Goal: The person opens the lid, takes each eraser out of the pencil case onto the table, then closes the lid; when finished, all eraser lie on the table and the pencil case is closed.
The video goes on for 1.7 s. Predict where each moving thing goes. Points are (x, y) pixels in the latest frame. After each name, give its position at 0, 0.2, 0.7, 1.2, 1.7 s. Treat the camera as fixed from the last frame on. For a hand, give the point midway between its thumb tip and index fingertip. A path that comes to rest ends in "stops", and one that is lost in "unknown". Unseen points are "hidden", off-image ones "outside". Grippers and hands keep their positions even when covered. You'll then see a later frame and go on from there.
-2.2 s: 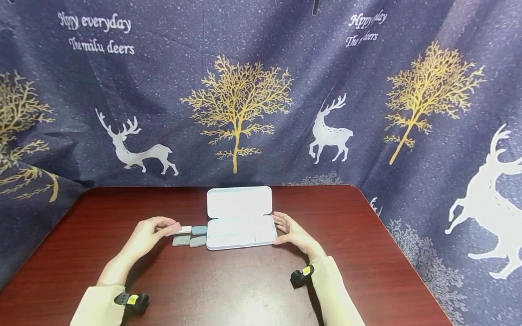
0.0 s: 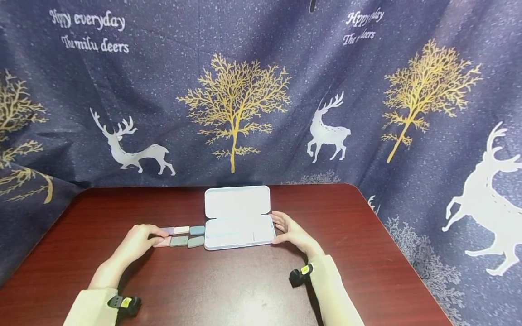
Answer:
left hand: (162, 240) (162, 240) (166, 234) (185, 212) (198, 199)

